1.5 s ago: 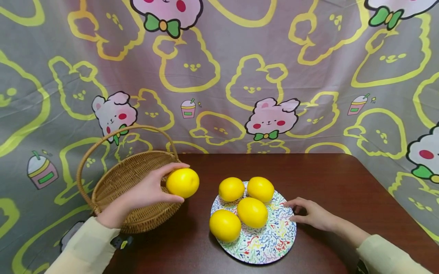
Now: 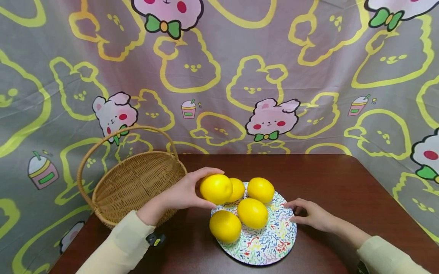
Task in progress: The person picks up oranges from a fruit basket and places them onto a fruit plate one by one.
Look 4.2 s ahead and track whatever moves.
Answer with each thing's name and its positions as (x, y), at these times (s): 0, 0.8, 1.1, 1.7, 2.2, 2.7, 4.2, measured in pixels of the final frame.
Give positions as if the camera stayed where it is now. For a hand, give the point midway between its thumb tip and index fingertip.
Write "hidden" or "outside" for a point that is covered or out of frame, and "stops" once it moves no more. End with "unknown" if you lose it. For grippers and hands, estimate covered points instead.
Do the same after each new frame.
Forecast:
yellow-orange citrus fruit: (216, 189) (237, 195) (248, 201) (261, 225) (267, 245) (269, 247) (271, 239)
left hand: (220, 190) (242, 198) (253, 203) (266, 227) (271, 247) (273, 249) (274, 238)

